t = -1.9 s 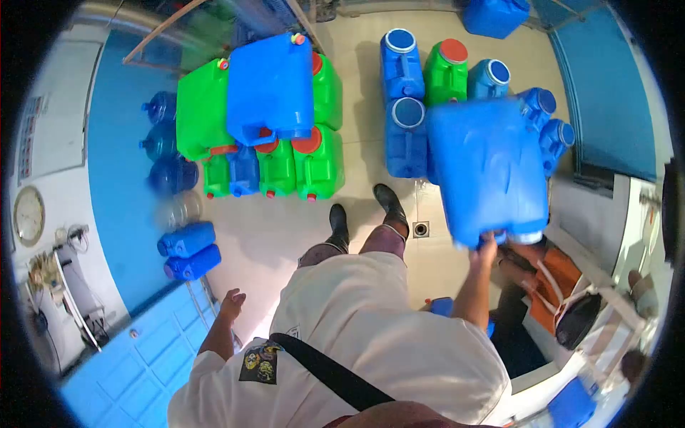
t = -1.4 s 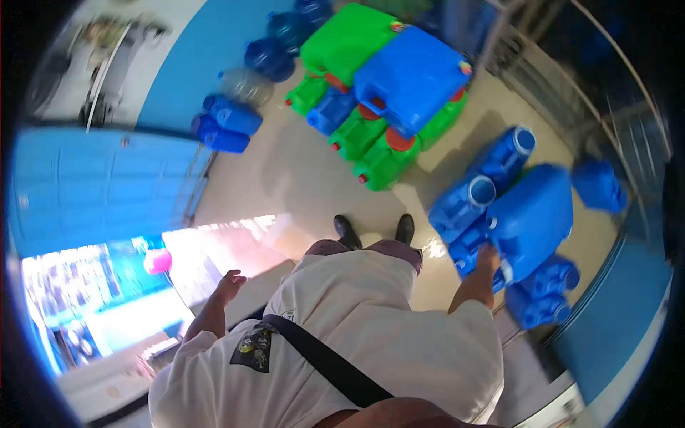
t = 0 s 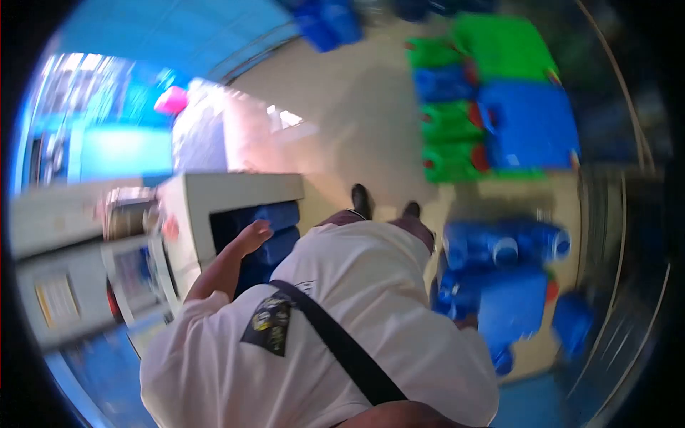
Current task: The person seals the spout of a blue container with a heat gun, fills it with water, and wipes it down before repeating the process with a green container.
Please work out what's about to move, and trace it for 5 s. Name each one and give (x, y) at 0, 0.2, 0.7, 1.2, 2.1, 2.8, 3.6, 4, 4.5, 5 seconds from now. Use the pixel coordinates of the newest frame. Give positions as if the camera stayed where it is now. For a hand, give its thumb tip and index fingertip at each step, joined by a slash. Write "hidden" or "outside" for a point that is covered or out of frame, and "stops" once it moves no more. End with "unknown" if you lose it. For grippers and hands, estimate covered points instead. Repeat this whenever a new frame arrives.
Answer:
blue jerrycan with white-rimmed lid: (512, 305) (513, 290) stops
blue jerrycan with red spigot: (529, 125) (529, 125) (529, 125) (529, 125) (529, 129) (442, 27) (117, 277) (158, 360) (153, 344) (145, 352)
round blue lid: (495, 153) (495, 153) (495, 153) (495, 153) (502, 162) hidden hidden (129, 375) (130, 360) (132, 365)
left hand: (271, 233)/(268, 224) (271, 256)/(267, 249) (268, 255)/(270, 251) (260, 154)/(259, 150) (273, 67)/(275, 65) (286, 52)/(285, 49) (118, 300)/(83, 298) (152, 362)/(144, 393) (146, 354)/(144, 377) (140, 356)/(131, 366)
right hand: (458, 310)/(471, 305) (486, 298)/(495, 291) (462, 206)/(469, 209) (454, 158)/(455, 161) (481, 112)/(491, 116) outside (87, 270)/(80, 277) (104, 269)/(105, 271) (144, 260)/(147, 258) (138, 262)/(140, 259)

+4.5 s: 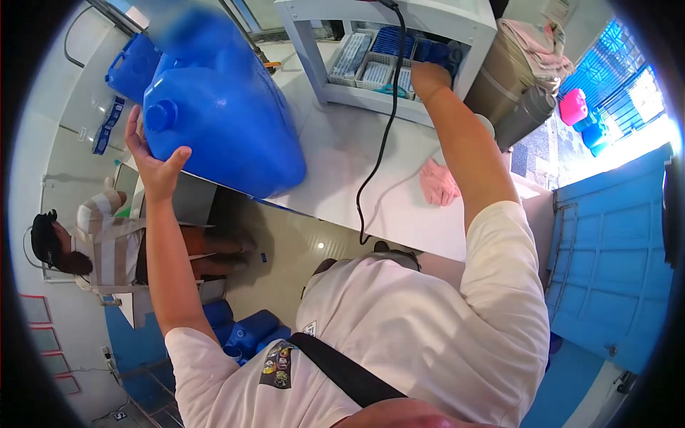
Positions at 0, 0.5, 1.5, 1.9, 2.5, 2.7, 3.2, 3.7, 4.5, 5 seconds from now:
blue jerrycan with red spigot: (225, 118) (196, 119) (191, 110) stops
round blue lid: (187, 24) (176, 29) (158, 39) (158, 39) (158, 39) (158, 39) (158, 39) (158, 39) hidden hidden
blue printed shrink seal: hidden hidden (351, 82) (240, 106) (268, 115) (267, 113) (269, 120) (141, 100) (146, 95) (146, 95)
left hand: (187, 146)/(137, 108) (181, 110)/(143, 86) (176, 105)/(119, 85) (245, 108)/(259, 105) (270, 111)/(291, 118) (265, 110)/(286, 115) (254, 115)/(263, 98) (135, 115)/(133, 103) (156, 104)/(143, 78) (147, 105)/(159, 75)
right hand: (420, 76)/(420, 77) (421, 66)/(425, 68) (352, 95)/(360, 75) (251, 127)/(250, 99) (274, 108)/(286, 107) (270, 115)/(280, 107) (272, 125)/(276, 122) outside outside (420, 90)/(418, 49)

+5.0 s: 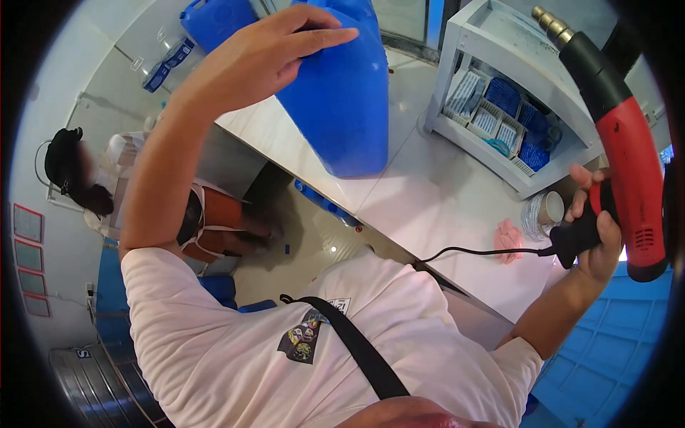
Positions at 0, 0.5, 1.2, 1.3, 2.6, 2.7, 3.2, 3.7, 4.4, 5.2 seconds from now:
blue jerrycan with red spigot: (340, 98) (340, 98) (340, 98) (340, 98) (320, 80) (310, 85) (300, 98) (338, 101) (317, 78) (307, 54)
round blue lid: hidden hidden hidden hidden outside (338, 1) (276, 41) (445, 159) (439, 146) (431, 156)
blue printed shrink seal: (310, 43) (307, 44) (301, 43) (301, 43) (229, 63) (208, 51) (265, 77) (347, 126) (397, 133) hidden
red and black heat gun: (626, 160) (490, 149) (491, 162) (497, 161) (557, 57) (595, 112) stops
left hand: (297, 55)/(343, 30) (289, 53)/(336, 14) (318, 83)/outside (313, 75)/outside (277, 21)/(280, 7) (256, 26)/(268, 9) (263, 6)/(271, 16) (432, 159)/(433, 130) (418, 146)/(425, 132) outside
right hand: (600, 214)/(592, 167) (472, 222)/(465, 167) (469, 227)/(459, 172) (484, 224)/(473, 168) (579, 80)/(586, 65) (598, 75)/(611, 57) (458, 132)/(457, 120) (461, 130)/(458, 137) (420, 162)/(453, 128) (436, 154)/(436, 142)

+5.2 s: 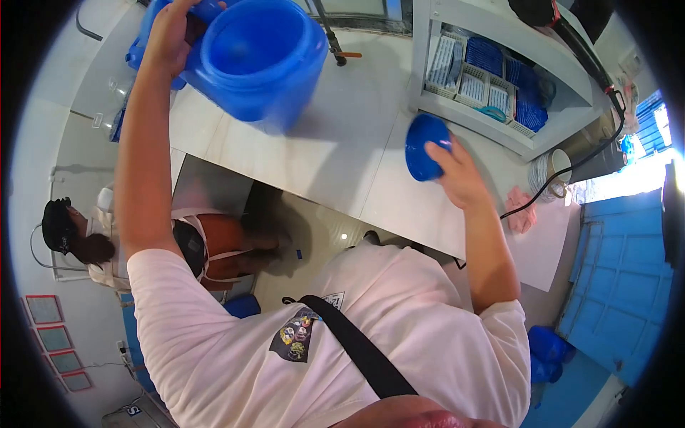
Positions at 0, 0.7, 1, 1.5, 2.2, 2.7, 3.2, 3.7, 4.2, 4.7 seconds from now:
round blue lid: (427, 148) (357, 50) (380, 91) (417, 165) stops
red and black heat gun: (551, 21) (551, 21) (551, 21) (551, 21) (551, 21) (551, 21) (551, 21) (553, 31) hidden (607, 104)
clear printed shrink seal: hidden hidden hidden hidden (474, 89) (435, 148) (421, 151) (339, 147) (319, 140) (327, 137)
left hand: outside (263, 120)/(223, 97) (273, 127)/(262, 125) (326, 123)/(344, 125) (335, 126)/(348, 132) (438, 146)/(440, 141) (408, 145)/(412, 143) (331, 148)/(330, 148) (317, 143)/(315, 145) (334, 138)/(317, 139)
right hand: (431, 144)/(428, 128) (349, 44)/(360, 36) (375, 106)/(380, 72) (459, 103)/(469, 85) (473, 96)/(479, 89) (449, 146)/(450, 144) (435, 155)/(435, 150) (547, 22)/(565, 24) (591, 33)/(582, 29) (598, 186)/(584, 123)

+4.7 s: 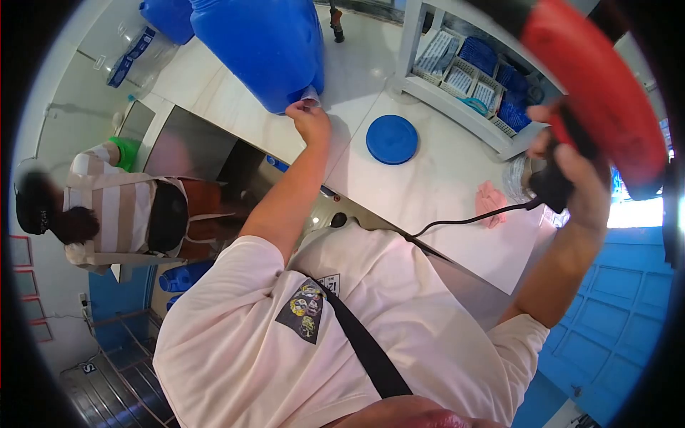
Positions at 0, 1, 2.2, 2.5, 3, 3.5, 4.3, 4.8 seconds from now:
blue jerrycan with red spigot: (262, 48) (262, 48) (262, 48) (262, 48) (268, 33) (264, 33) stops
red and black heat gun: (583, 91) (389, 98) (502, 77) (574, 8) (524, 3) (527, 11) stops
pink cloth: (491, 203) (491, 203) (491, 203) (491, 203) (491, 203) (491, 203) (493, 201) (504, 237)
left hand: (316, 103)/(300, 102) (318, 110)/(299, 96) (320, 113)/(314, 106) (339, 120)/(334, 98) outside (198, 9)/(212, 3) (187, 37)/(200, 34) (170, 22)/(187, 16)
right hand: (564, 149)/(554, 97) (384, 130)/(383, 119) (475, 113)/(469, 72) (550, 15)/(555, 19) outside (620, 72)/(623, 78) (495, 215)/(502, 195) (535, 240)/(522, 217)

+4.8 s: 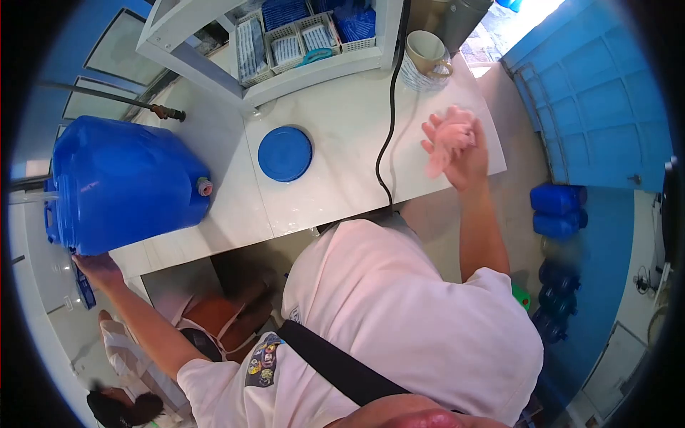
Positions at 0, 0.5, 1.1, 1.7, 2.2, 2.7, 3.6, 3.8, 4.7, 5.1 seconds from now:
pink cloth: (449, 139) (602, 142) (618, 138) (582, 124) (521, 118) (236, 192) (207, 135) (236, 175) (276, 172) (265, 210)
left hand: (73, 257)/(77, 238) (95, 247)/(99, 232) (175, 281)/(182, 274) (215, 281)/(220, 279) (276, 259)/(274, 246) (206, 235)/(194, 199) (174, 217)/(173, 208) (175, 226)/(175, 214) (215, 184)/(200, 180) (201, 251)/(193, 238)
right hand: (480, 114)/(449, 104) (593, 140)/(590, 120) (624, 130)/(627, 122) (575, 116)/(576, 121) (519, 111)/(523, 105) (239, 138)/(235, 126) (210, 6)/(202, 23) (270, 63)/(261, 74) (314, 89)/(319, 74) (340, 141)/(340, 120)

